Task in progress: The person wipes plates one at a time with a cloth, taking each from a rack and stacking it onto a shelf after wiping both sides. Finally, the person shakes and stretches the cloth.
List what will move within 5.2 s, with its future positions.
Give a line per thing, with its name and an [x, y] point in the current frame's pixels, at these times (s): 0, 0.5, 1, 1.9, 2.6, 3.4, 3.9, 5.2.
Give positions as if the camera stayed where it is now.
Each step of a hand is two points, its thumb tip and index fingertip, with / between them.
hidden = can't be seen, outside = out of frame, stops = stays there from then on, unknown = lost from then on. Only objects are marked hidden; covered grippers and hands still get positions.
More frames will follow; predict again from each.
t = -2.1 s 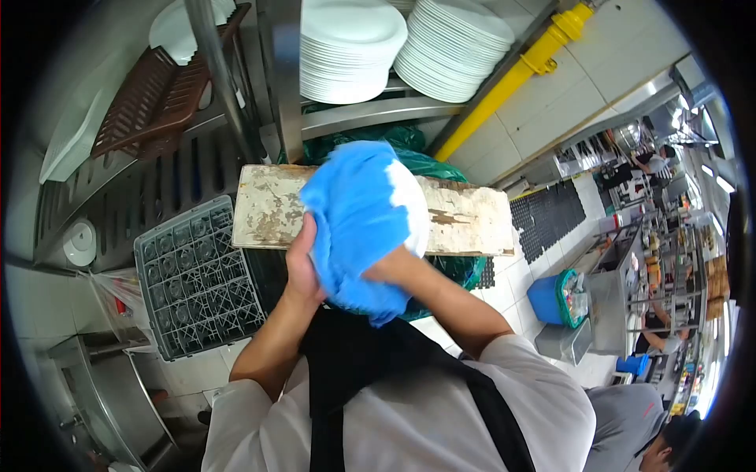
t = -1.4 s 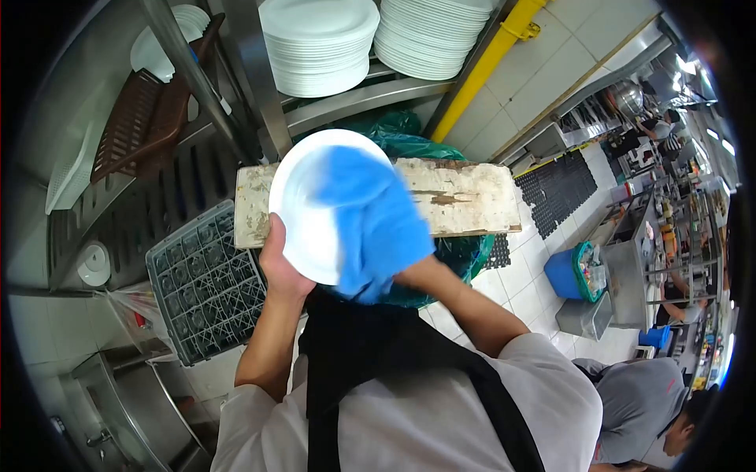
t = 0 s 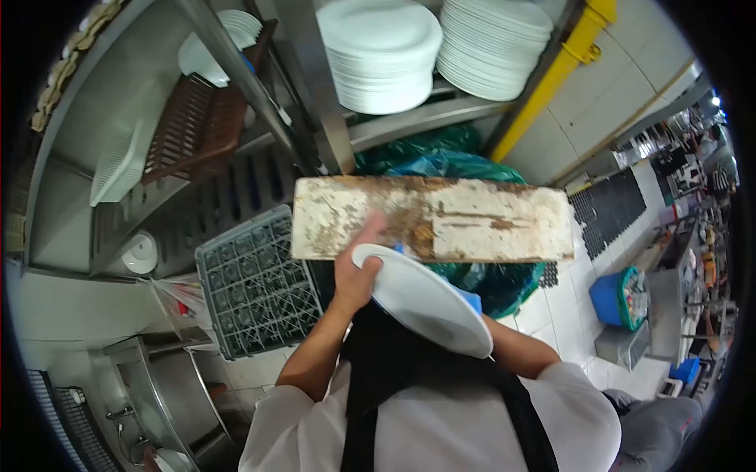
blue cloth: [468, 300] [469, 260] [461, 135] [486, 114] [510, 237] [615, 231] [496, 217] [460, 255]
round white plate: [423, 301] [383, 201] [404, 46] [381, 25] stops
round white plate: [210, 53] [210, 53] [211, 54] [199, 44] [246, 235] [420, 237] [454, 250] [448, 230]
left hand: [377, 255]/[363, 220] [310, 178]/[327, 164] [199, 48]/[190, 34] [166, 39]/[156, 35] [230, 255]/[237, 237] [382, 239]/[403, 222] [392, 234]/[424, 220] [400, 219]/[427, 208]
right hand: [413, 291]/[401, 275] [445, 232]/[463, 202] [441, 85]/[460, 76] [477, 72]/[488, 51] [537, 218]/[522, 201] [649, 226]/[635, 197] [551, 246]/[539, 219] [415, 293]/[418, 236]

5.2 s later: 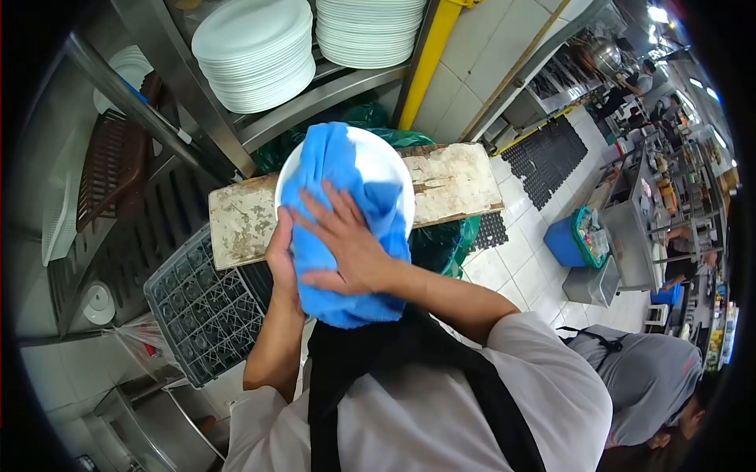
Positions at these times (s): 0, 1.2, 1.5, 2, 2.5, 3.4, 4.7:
blue cloth: [345, 224] [334, 227] [346, 241] [346, 228] [317, 87] [353, 76] [311, 199]
round white plate: [345, 205] [361, 291] [360, 282] [288, 180] [290, 37] [250, 28] [250, 28]
round white plate: [122, 85] [122, 85] [122, 85] [122, 85] [118, 88] [96, 89] [331, 200]
left hand: [278, 203]/[309, 187] [317, 227]/[281, 191] [312, 245]/[269, 207] [209, 169]/[229, 157] [98, 92]/[92, 83] [67, 92]/[60, 97] [253, 216]/[288, 189]
right hand: [308, 273]/[294, 215] [354, 253]/[331, 232] [325, 265]/[314, 247] [356, 189]/[355, 175] [345, 39]/[331, 41] [333, 74]/[354, 51] [315, 273]/[299, 208]

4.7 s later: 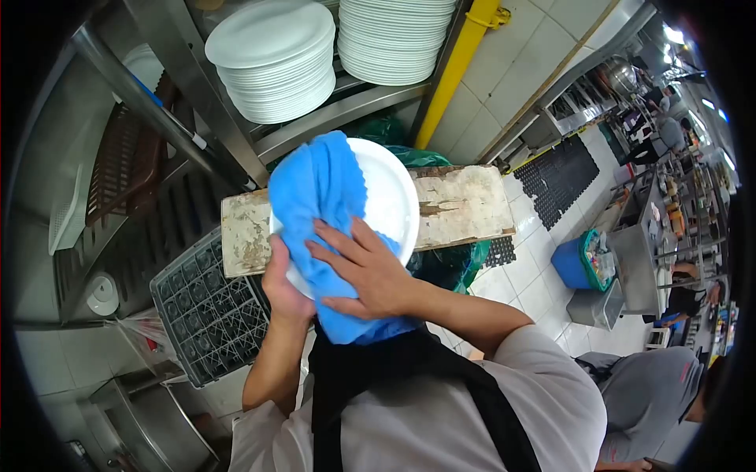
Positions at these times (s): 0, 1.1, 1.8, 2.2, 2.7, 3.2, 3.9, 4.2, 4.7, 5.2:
blue cloth: [328, 224] [358, 216] [399, 315] [316, 238] [408, 299] [370, 193] [288, 84] [321, 83] [338, 174] [374, 203]
round white plate: [345, 218] [324, 239] [352, 308] [359, 307] [323, 248] [324, 104] [278, 27] [270, 31] stops
round white plate: hidden hidden hidden hidden [129, 83] [129, 83] [139, 80] [138, 75] [81, 141] [197, 256]
left hand: [269, 237]/[305, 210] [257, 251]/[293, 220] [283, 270]/[270, 237] [302, 257]/[278, 220] [259, 235]/[271, 227] [109, 156]/[119, 141] [131, 65]/[130, 52] [123, 63]/[121, 58] [61, 169]/[67, 167] [148, 300]/[154, 271]
right hand: [329, 296]/[316, 233] [364, 252]/[362, 206] [347, 323]/[333, 295] [328, 258]/[315, 253] [371, 283]/[371, 230] [391, 134]/[382, 118] [299, 28]/[322, 30] [325, 43]/[367, 37] [381, 125]/[330, 116] [418, 160]/[363, 142]

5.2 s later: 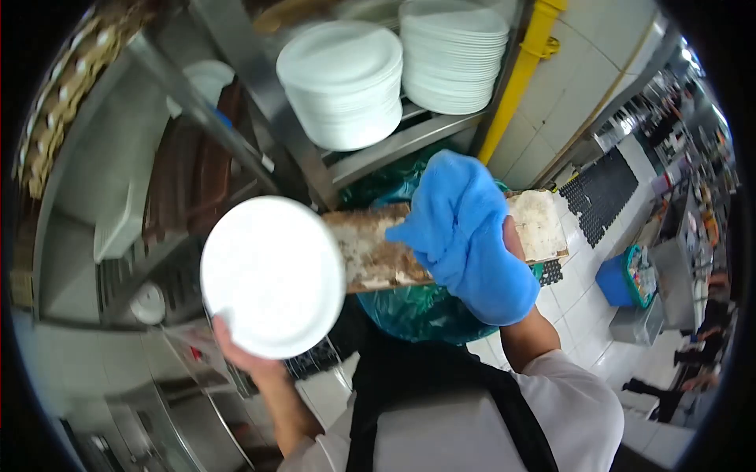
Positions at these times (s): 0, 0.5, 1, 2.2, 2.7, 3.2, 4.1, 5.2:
blue cloth: [467, 236] [418, 270] [425, 263] [432, 253] [421, 244] [471, 251] [414, 296] [435, 174]
round white plate: [273, 277] [412, 259] [411, 268] [409, 275] [420, 273] [410, 284] [439, 347] [391, 105]
left hand: [221, 319]/[227, 291] [349, 282]/[375, 251] [348, 275]/[376, 246] [350, 286]/[378, 255] [362, 277]/[387, 249] [339, 295]/[364, 268] [398, 292]/[351, 252] [247, 91]/[254, 82]
right hand: [505, 199]/[455, 179] [401, 335]/[392, 282] [418, 340]/[406, 302] [429, 282]/[430, 237] [403, 273]/[410, 219] [476, 248]/[463, 232] [396, 306]/[389, 296] [453, 130]/[435, 129]

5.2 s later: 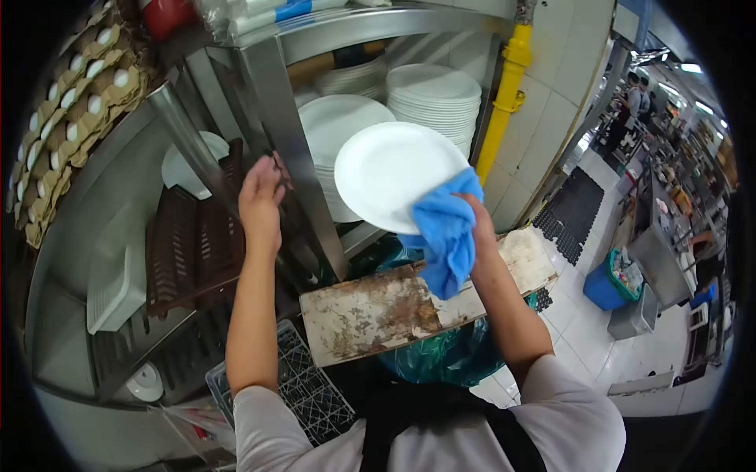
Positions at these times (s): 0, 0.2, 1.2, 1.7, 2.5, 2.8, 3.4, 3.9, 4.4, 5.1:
blue cloth: [446, 234] [421, 200] [383, 147] [443, 293] [430, 328] [424, 305] [456, 299] [483, 281] [469, 293] [453, 328]
round white plate: [402, 177] [381, 151] [337, 123] [340, 129] stops
round white plate: [193, 166] [193, 166] [193, 166] [193, 166] [179, 161] [148, 197] [355, 346] [455, 306] [462, 312] [424, 311]
left hand: [269, 166]/[270, 157] [279, 119]/[278, 115] [277, 118]/[291, 119] [175, 180]/[169, 174] [158, 155]/[154, 149] [116, 209]/[111, 210] [312, 370]/[316, 352] [426, 322]/[439, 298] [424, 313]/[438, 292] [385, 318]/[404, 295]
right hand: [458, 193]/[442, 194] [434, 156]/[416, 158] [379, 127]/[401, 109] [471, 253]/[446, 240] [459, 302]/[439, 302] [460, 283]/[434, 279] [462, 289]/[445, 282] [471, 292]/[485, 255] [456, 320]/[456, 278] [445, 360]/[436, 326]

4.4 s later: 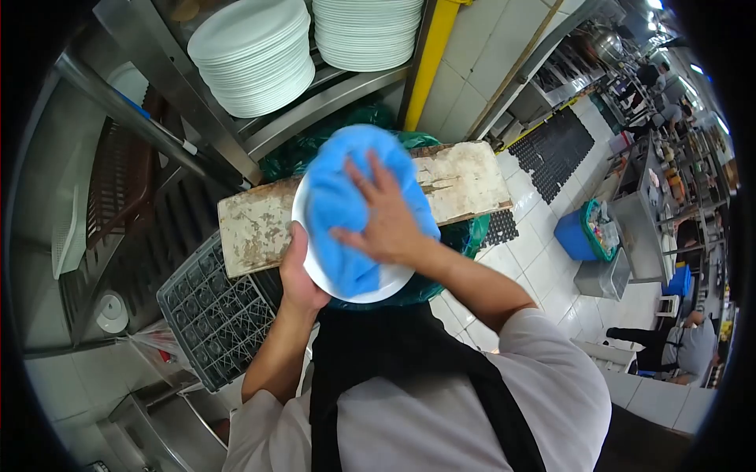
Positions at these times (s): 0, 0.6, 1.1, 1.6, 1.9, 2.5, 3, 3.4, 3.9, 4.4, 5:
blue cloth: [358, 201] [348, 243] [363, 192] [362, 258] [348, 229] [393, 255] [323, 101] [280, 57] [305, 117] [317, 178] [340, 189]
round white plate: [356, 224] [313, 218] [365, 259] [357, 289] [378, 290] [340, 222] [289, 43] [246, 18] [245, 26] stops
round white plate: [125, 86] [125, 86] [125, 86] [125, 86] [125, 86] [125, 86] [125, 86] [121, 94] [142, 96] [94, 107] [132, 257]
left hand: [288, 220]/[322, 196] [251, 224]/[286, 199] [312, 236]/[309, 220] [319, 233]/[308, 208] [332, 239]/[316, 214] [284, 227]/[292, 217] [90, 187]/[85, 176] [107, 100]/[100, 85] [126, 67]/[126, 61] [66, 111]/[57, 116] [117, 286]/[124, 274]
right hand: [339, 233]/[340, 181] [337, 280]/[326, 238] [357, 237]/[363, 188] [380, 288]/[355, 229] [327, 254]/[329, 215] [396, 239]/[387, 209] [353, 50]/[338, 51] [280, 10]/[297, 32] [316, 93]/[332, 84] [360, 152]/[342, 149] [378, 156]/[351, 147]

